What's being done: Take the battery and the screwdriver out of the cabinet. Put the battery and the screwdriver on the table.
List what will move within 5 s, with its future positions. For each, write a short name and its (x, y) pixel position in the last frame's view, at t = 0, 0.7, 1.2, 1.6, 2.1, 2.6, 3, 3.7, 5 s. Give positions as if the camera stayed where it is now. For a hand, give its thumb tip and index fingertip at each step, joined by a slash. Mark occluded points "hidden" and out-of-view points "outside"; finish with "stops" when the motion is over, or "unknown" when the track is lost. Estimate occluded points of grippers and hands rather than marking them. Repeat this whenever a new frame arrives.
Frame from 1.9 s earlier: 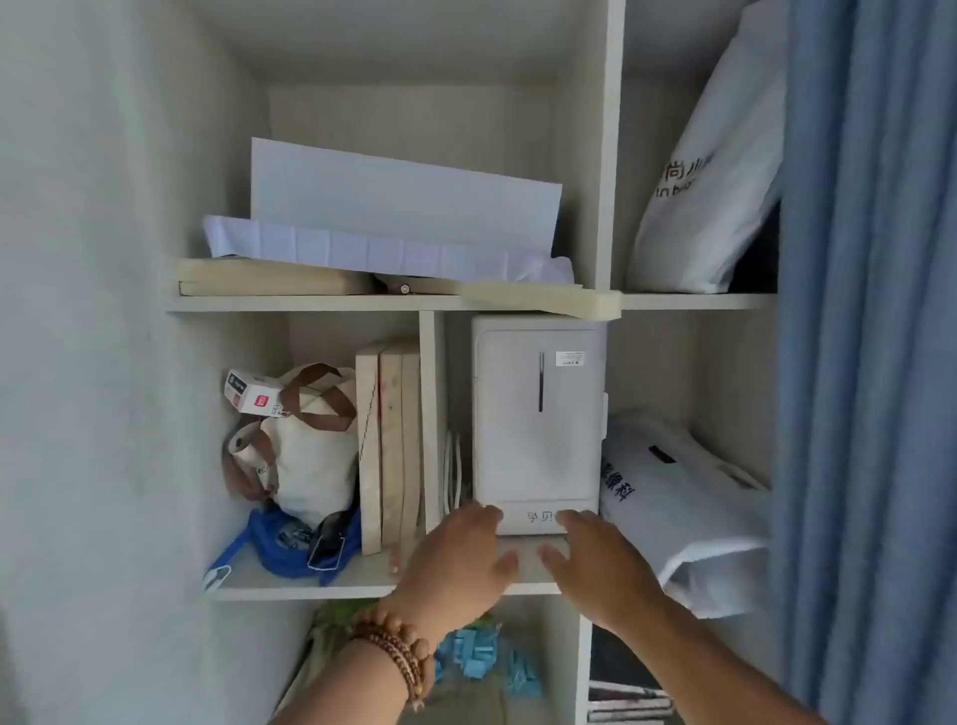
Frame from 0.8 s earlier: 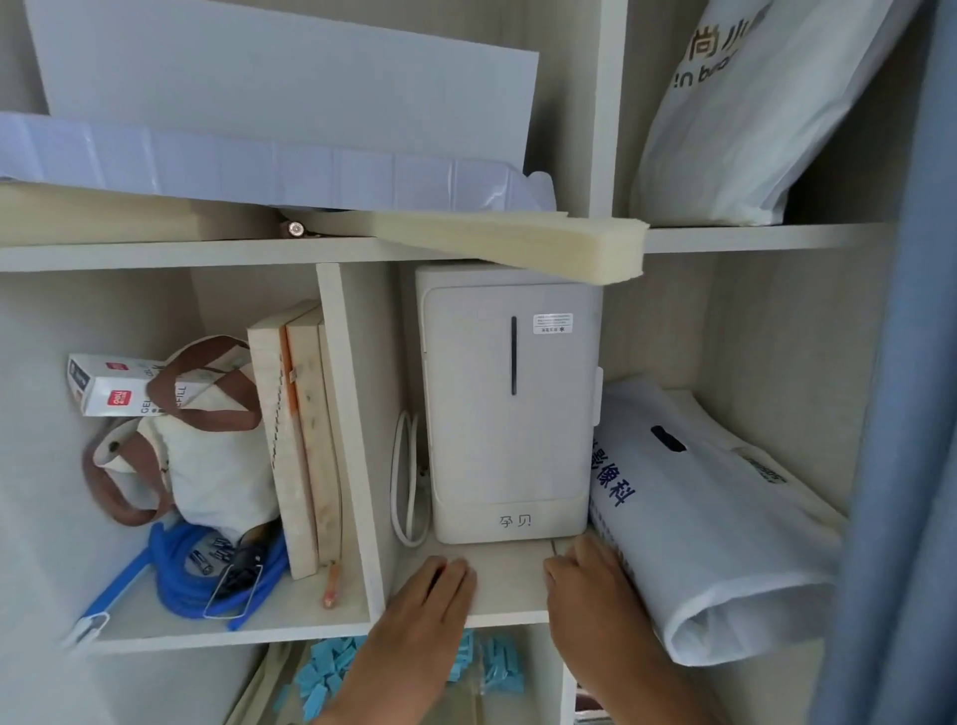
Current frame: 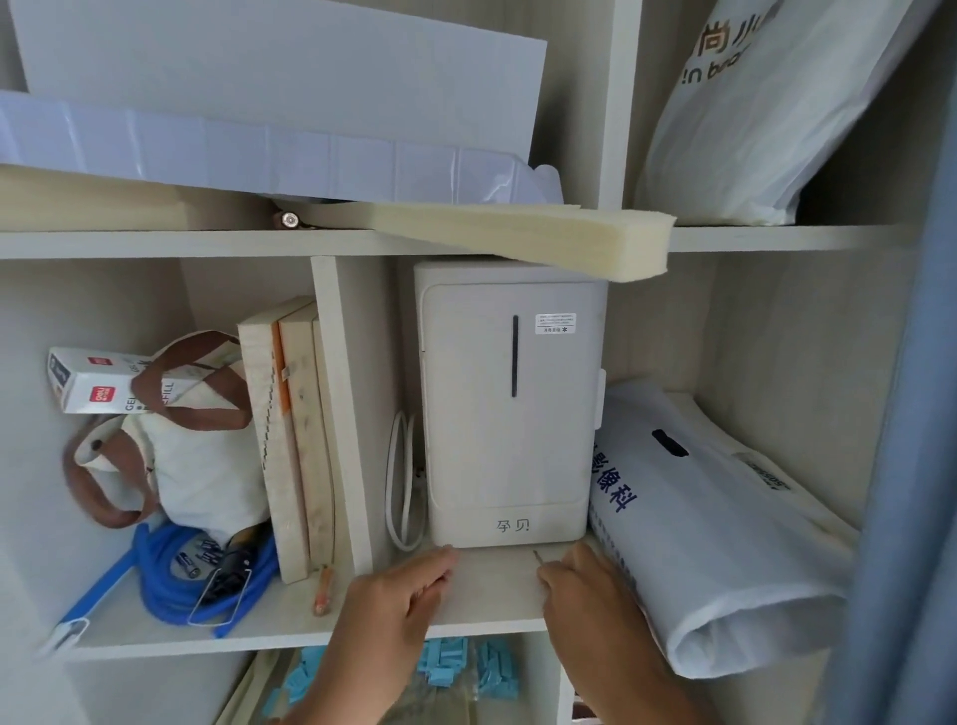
bunch of three batteries (one blue, two orange): hidden (424, 597) outside hidden hidden hidden hidden hidden hidden
small black-handled screwdriver: (541, 564) (525, 572) (198, 682) outside hidden hidden hidden hidden hidden
left hand: (446, 587)/(469, 556) (465, 601)/(465, 569) outside unknown
right hand: (562, 660)/(550, 635) (516, 587)/(513, 578) (206, 724)/(183, 717) unknown

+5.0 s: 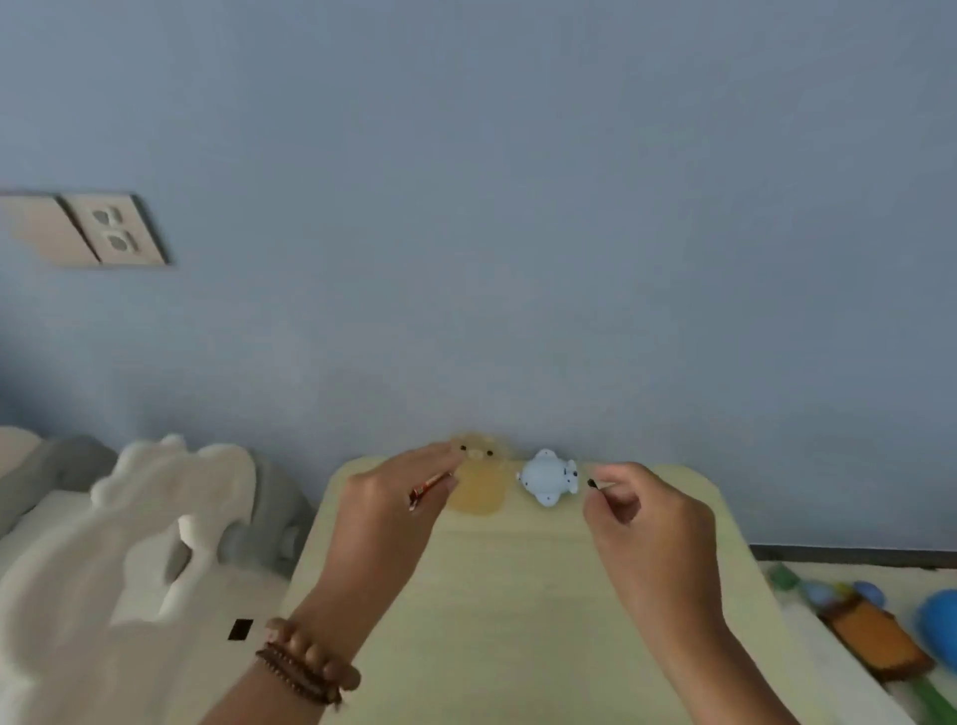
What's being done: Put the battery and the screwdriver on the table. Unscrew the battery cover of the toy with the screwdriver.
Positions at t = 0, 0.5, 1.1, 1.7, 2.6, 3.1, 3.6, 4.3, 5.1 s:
bunch of three batteries (one blue, two orange): (426, 489) hidden hidden hidden (419, 593) (419, 599) (423, 591) stops
small black-handled screwdriver: (597, 484) (551, 582) (575, 587) (573, 590) (561, 588) (563, 590) stops
pale blue animal toy: (547, 478) (547, 478) (547, 478) (547, 478) (547, 478) (547, 478) (547, 478) (546, 495) (544, 596)
pale blue battery cover: (546, 477) (546, 477) (546, 477) (546, 477) (546, 477) (546, 477) (546, 477) (543, 491) (539, 592)
left hand: (453, 485)/(464, 460) (438, 615)/(451, 582) (464, 589)/(448, 547) (459, 596)/(448, 553) (429, 604)/(436, 573) (432, 617)/(441, 575) (478, 520)/(472, 483) (506, 548)/(502, 508) (551, 620)/(547, 534)
right hand: (593, 495)/(587, 482) (554, 586)/(550, 583) (574, 606)/(571, 596) (563, 605)/(571, 607) (561, 591)/(571, 597) (559, 587)/(571, 599) (560, 481)/(575, 451) (543, 513)/(542, 466) (561, 624)/(573, 543)

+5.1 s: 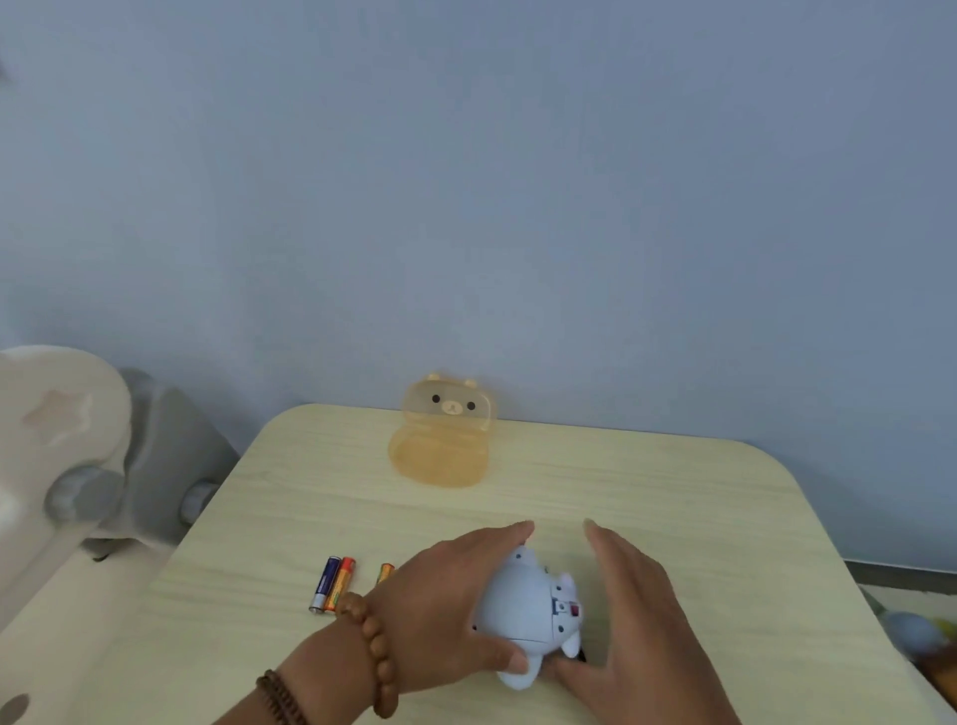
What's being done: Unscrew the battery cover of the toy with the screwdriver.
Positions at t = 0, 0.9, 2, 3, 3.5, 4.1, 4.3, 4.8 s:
small black-handled screwdriver: (582, 656) (609, 609) (585, 590) (605, 587) (587, 600) (604, 592) (592, 600) (607, 595)
pale blue animal toy: (525, 613) (524, 617) (533, 618) (538, 619) stops
pale blue battery cover: (517, 605) (516, 607) (528, 607) (531, 610) stops
left hand: (531, 655)/(537, 516) (530, 653)/(540, 546) (540, 654)/(548, 538) (545, 656)/(550, 540) (546, 661)/(552, 542) stops
right hand: (550, 659)/(578, 534) (637, 626)/(625, 626) (570, 581)/(621, 590) (596, 579)/(603, 571) (585, 571)/(604, 579) (563, 583)/(602, 586) (583, 575)/(605, 579) (583, 575)/(631, 601)

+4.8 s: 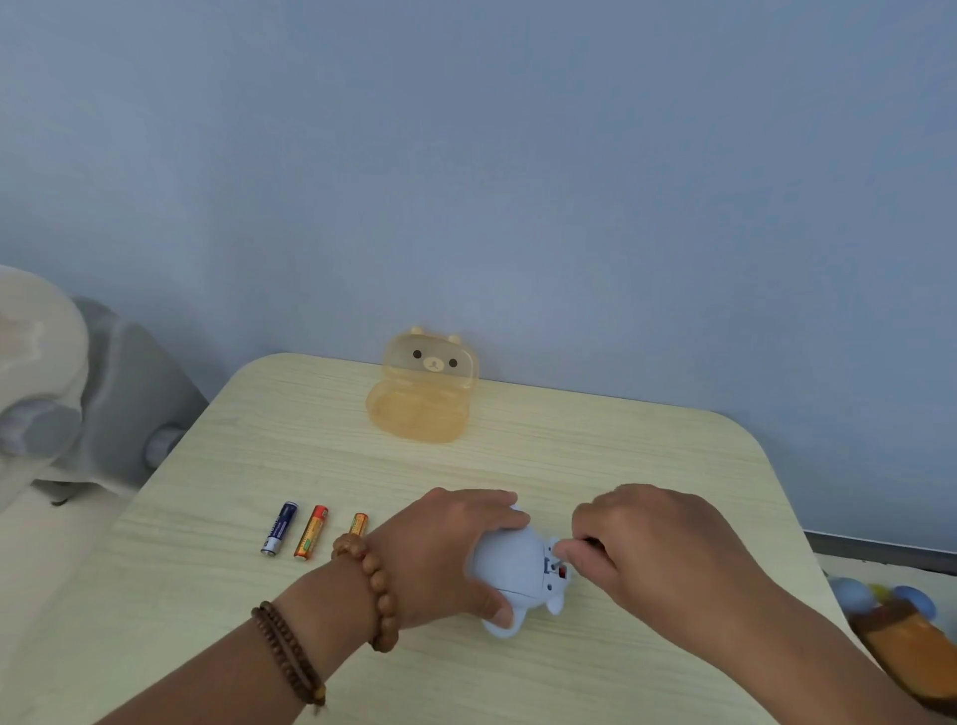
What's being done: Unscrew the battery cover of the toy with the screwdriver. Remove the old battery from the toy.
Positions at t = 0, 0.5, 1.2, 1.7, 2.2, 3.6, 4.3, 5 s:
small black-handled screwdriver: (580, 546) (644, 531) (648, 573) (650, 633) hidden hidden hidden hidden
pale blue animal toy: (514, 571) (519, 571) (521, 569) (520, 572) (536, 563) (557, 572) (532, 572) (535, 568)
pale blue battery cover: (508, 562) (513, 562) (515, 558) (515, 561) (528, 542) (550, 555) (448, 513) (436, 516)
left hand: (520, 609)/(532, 500) (523, 609)/(535, 499) (522, 613)/(538, 505) (520, 615)/(538, 504) (568, 578)/(551, 506) (567, 587)/(546, 532) (472, 507)/(429, 493) (531, 521)/(511, 494)
right hand: (558, 526)/(603, 552) (609, 514)/(627, 538) (627, 575)/(657, 608) (609, 542)/(628, 530) (540, 607)/(537, 543) (551, 622)/(550, 558) stops

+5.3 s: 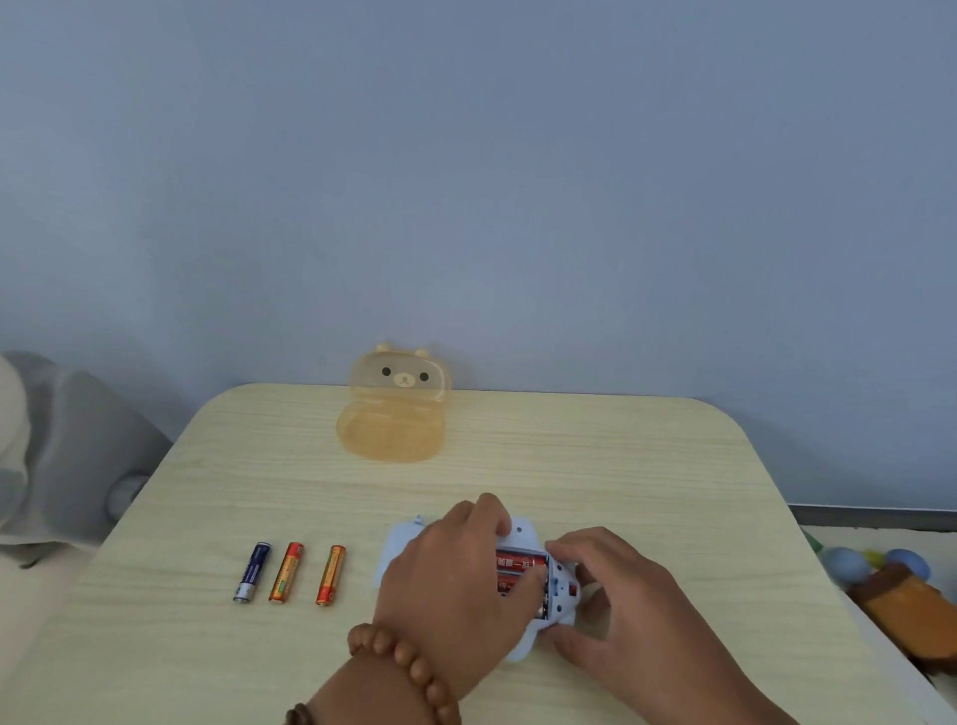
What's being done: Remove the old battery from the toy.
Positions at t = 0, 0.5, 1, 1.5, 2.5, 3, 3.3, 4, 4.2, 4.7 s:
pale blue animal toy: (525, 587) (528, 583) (532, 583) (521, 579) (514, 573) (511, 576) (510, 576) (520, 568) (517, 569) (504, 572)
red battery: (520, 562) (523, 561) (521, 566) (498, 500) (351, 419) (358, 424) (370, 440) stops
left hand: (550, 561)/(518, 528) (550, 556)/(515, 528) (542, 577)/(527, 544) (524, 503)/(503, 498) (358, 444)/(362, 413) (345, 451)/(354, 422) (341, 460)/(368, 427) (532, 639)/(538, 513) (519, 625)/(523, 523) (514, 623)/(515, 522)
right hand: (543, 635)/(534, 560) (535, 636)/(529, 561) (543, 626)/(538, 564) (546, 628)/(540, 560) (534, 623)/(529, 557) (532, 621)/(531, 543) (527, 626)/(523, 537) (543, 601)/(534, 527) (521, 590)/(527, 500) (482, 547)/(495, 485)

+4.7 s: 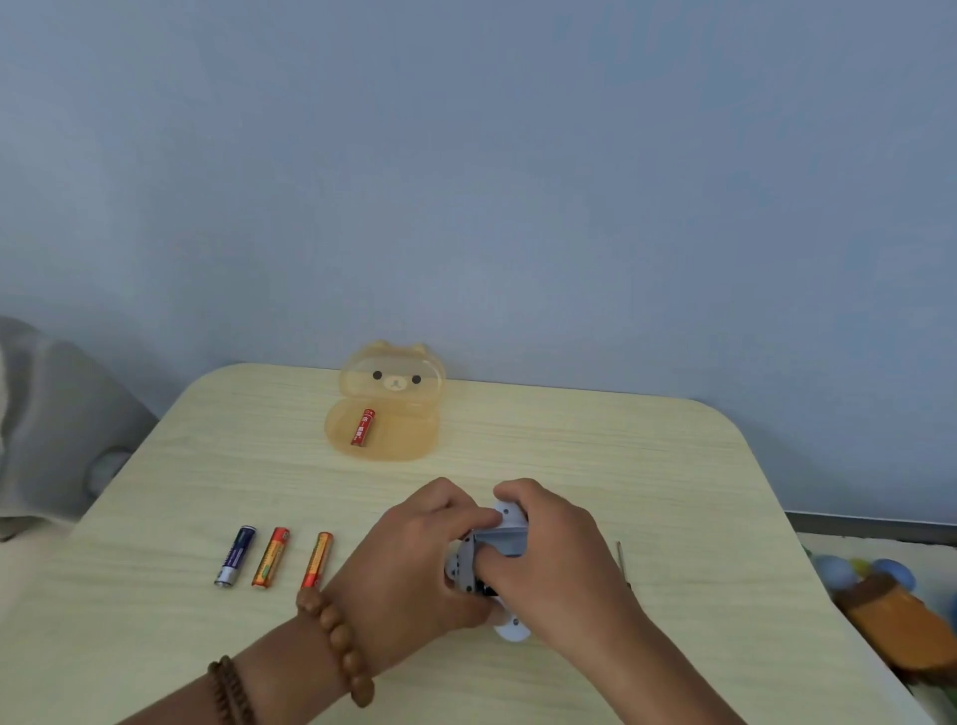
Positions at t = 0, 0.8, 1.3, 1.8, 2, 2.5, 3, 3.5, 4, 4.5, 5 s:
red battery: (509, 560) (511, 558) (509, 557) (510, 557) (518, 554) (504, 567) (534, 507) (512, 523) (359, 413) stops
left hand: (505, 620)/(510, 516) (509, 607)/(516, 511) (505, 607)/(513, 513) (507, 601)/(523, 529) (508, 602)/(517, 521) (506, 604)/(513, 511) (508, 597)/(509, 493) (532, 573)/(532, 472) (365, 443)/(376, 399) (349, 445)/(367, 403) (395, 424)/(388, 402)
right hand: (476, 541)/(491, 477) (492, 553)/(503, 514) (494, 545)/(510, 517) (470, 551)/(503, 517) (484, 546)/(505, 517) (493, 586)/(482, 558) (532, 517)/(529, 491) (504, 502)/(503, 509) (599, 614)/(528, 527) (591, 592)/(537, 508) (544, 601)/(531, 523)

